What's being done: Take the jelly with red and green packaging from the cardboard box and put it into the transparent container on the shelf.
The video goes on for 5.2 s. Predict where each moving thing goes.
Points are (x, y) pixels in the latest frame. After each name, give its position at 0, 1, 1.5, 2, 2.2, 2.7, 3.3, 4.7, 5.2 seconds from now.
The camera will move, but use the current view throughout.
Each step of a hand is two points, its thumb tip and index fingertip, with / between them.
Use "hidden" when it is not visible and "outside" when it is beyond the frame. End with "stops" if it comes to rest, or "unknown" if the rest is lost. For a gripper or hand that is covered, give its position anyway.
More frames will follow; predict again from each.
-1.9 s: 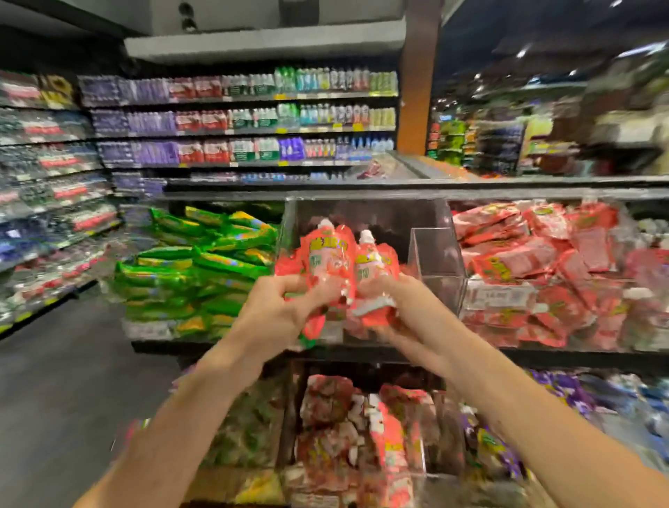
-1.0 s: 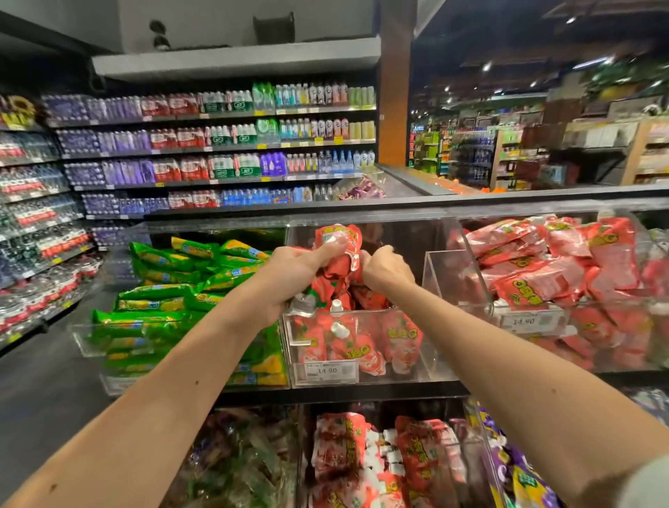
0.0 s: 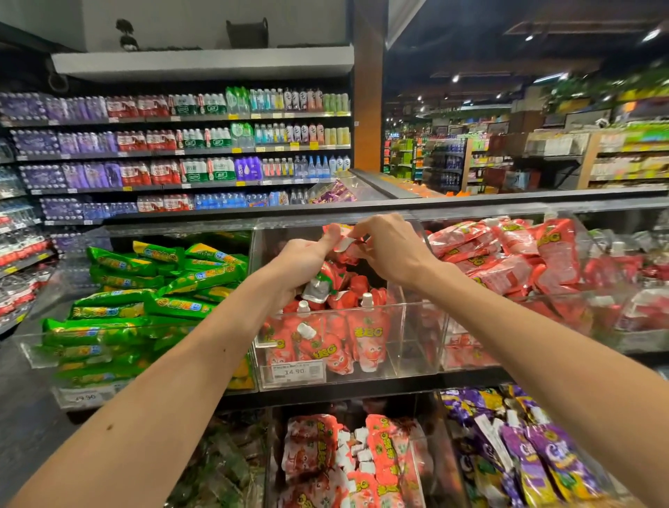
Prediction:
red and green jelly pouch: (324, 281) (314, 270) (488, 315) outside outside outside outside hidden hidden
left hand: (342, 225)/(334, 250) (306, 278)/(298, 230) (498, 331)/(488, 302) outside outside outside outside outside outside
right hand: (357, 247)/(350, 242) (348, 254)/(341, 256) (488, 361)/(484, 347) outside outside outside outside outside outside

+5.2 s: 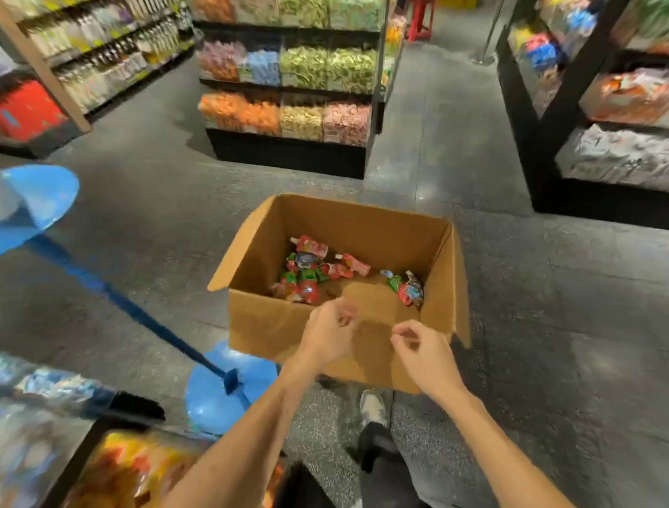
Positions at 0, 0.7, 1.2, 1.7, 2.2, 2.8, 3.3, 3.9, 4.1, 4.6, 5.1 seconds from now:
red and green jelly pouch: hidden hidden hidden (321, 298) (330, 281) (357, 225) (331, 173) hidden hidden hidden hidden
bunch of red and green jelly pouches: hidden hidden hidden (311, 276) (314, 266) (332, 217) (261, 195) hidden hidden hidden hidden
red and green jelly pouch: hidden hidden hidden hidden (311, 297) (338, 261) (365, 271) hidden hidden hidden hidden
left hand: (353, 319)/(357, 311) (297, 284)/(290, 282) (304, 259)/(291, 265) (310, 262)/(307, 276) (319, 265)/(316, 272) (335, 228)/(323, 212) (282, 172)/(265, 172) unknown
right hand: (393, 335)/(388, 332) (323, 294)/(325, 291) (317, 297)/(327, 296) (313, 294)/(325, 305) (326, 278)/(323, 279) (347, 221)/(349, 224) (315, 164)/(302, 177) outside unknown

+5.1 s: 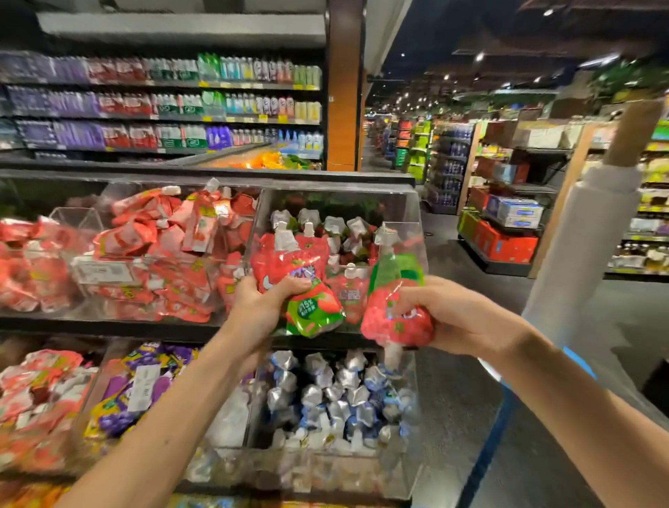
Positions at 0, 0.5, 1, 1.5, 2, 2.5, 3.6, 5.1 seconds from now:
red and green jelly pouch: (397, 302) (352, 222) (358, 243) (349, 238) (351, 240) (345, 263) (353, 270) hidden
bunch of red and green jelly pouches: (300, 285) (280, 231) (283, 232) (280, 231) (279, 229) (275, 233) (281, 205) (285, 241)
left hand: (310, 281)/(294, 273) (290, 222)/(271, 221) (295, 222)/(279, 220) (293, 224)/(272, 219) (292, 222)/(272, 215) (287, 226)/(274, 219) (295, 186)/(289, 194) (282, 233)/(271, 221)
right hand: (387, 317)/(374, 298) (352, 235)/(364, 204) (357, 251)/(353, 233) (354, 234)/(351, 220) (350, 242)/(349, 228) (360, 250)/(359, 257) (344, 241)/(347, 226) (285, 247)/(298, 223)

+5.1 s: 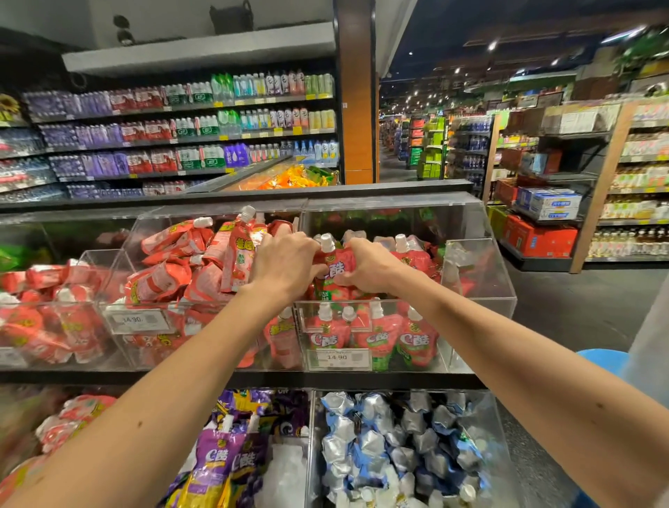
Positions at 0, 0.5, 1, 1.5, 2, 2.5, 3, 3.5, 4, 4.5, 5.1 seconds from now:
bunch of red and green jelly pouches: (332, 270) (345, 276) hidden hidden hidden hidden hidden hidden hidden hidden hidden
red jelly pouch with yellow lettering: hidden hidden hidden hidden hidden hidden hidden hidden outside outside (443, 464)
left hand: (329, 262)/(314, 248) (330, 267)/(329, 256) outside outside outside outside outside outside outside outside outside/(456, 454)
right hand: (334, 278)/(344, 247) (353, 271)/(366, 264) outside outside outside outside outside outside outside outside outside/(467, 438)

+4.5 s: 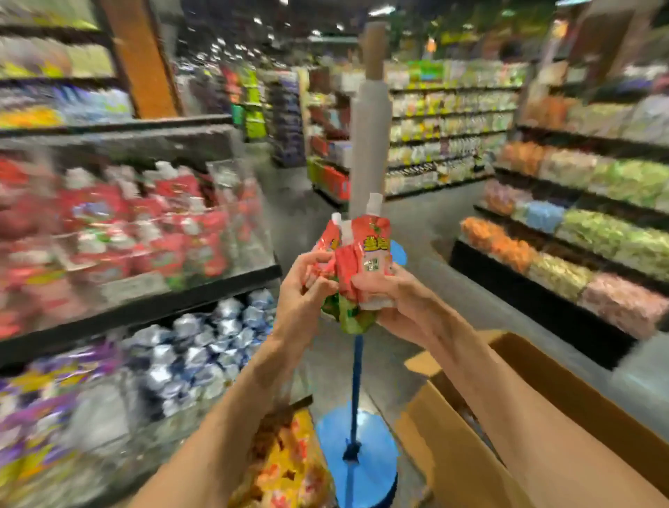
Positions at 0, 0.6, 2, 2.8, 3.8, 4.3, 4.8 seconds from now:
red and green jelly pouch: (333, 295) (212, 323) (158, 183) (165, 206) hidden hidden hidden
red and green jelly pouch: (352, 288) (246, 315) (210, 177) (202, 183) (109, 210) outside outside
red jelly pouch with yellow lettering: (372, 257) (267, 282) (229, 151) (218, 157) (135, 178) outside outside
red jelly pouch with yellow lettering: (325, 252) (187, 298) (171, 175) (165, 183) (51, 195) outside outside
left hand: (341, 283)/(338, 259) (218, 318)/(209, 297) (137, 188)/(142, 190) (157, 208)/(156, 187) (73, 211)/(41, 170) outside outside
right hand: (342, 277)/(328, 266) (227, 284)/(209, 281) (204, 146)/(192, 151) (190, 154)/(177, 158) (96, 183)/(95, 190) outside outside

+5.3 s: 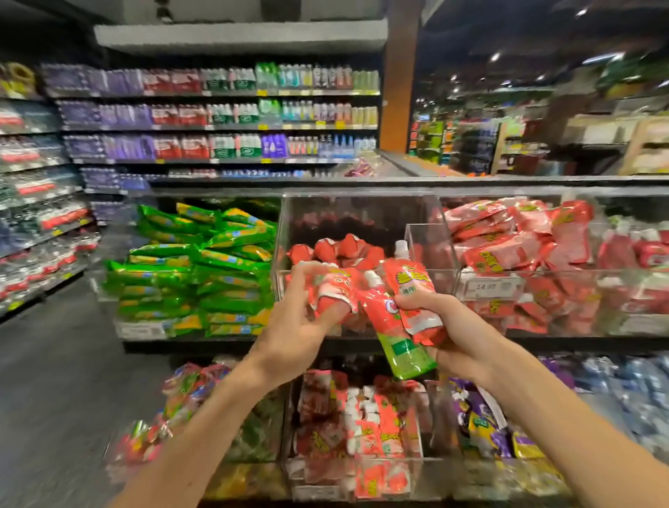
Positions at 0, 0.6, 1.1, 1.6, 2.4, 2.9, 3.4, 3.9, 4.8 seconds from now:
red and green jelly pouch: (393, 330) (427, 281) (436, 269) (425, 260) (273, 228) (267, 237) (429, 225) outside (626, 246)
red jelly pouch with yellow lettering: (414, 296) (446, 256) (453, 244) (445, 235) (313, 238) hidden hidden hidden hidden
red jelly pouch with yellow lettering: (334, 293) (363, 216) (390, 248) hidden hidden hidden hidden hidden hidden
left hand: (348, 303)/(337, 275) (373, 213)/(376, 212) (382, 242)/(383, 245) (387, 209)/(394, 233) (286, 234)/(281, 237) (278, 240)/(273, 242) (452, 254)/(434, 218) outside (642, 255)/(603, 224)
right hand: (396, 307)/(379, 305) (425, 260)/(417, 261) (433, 250)/(425, 256) (425, 234)/(420, 240) (298, 224)/(308, 230) (296, 215)/(318, 235) (436, 209)/(433, 232) outside (633, 248)/(633, 247)

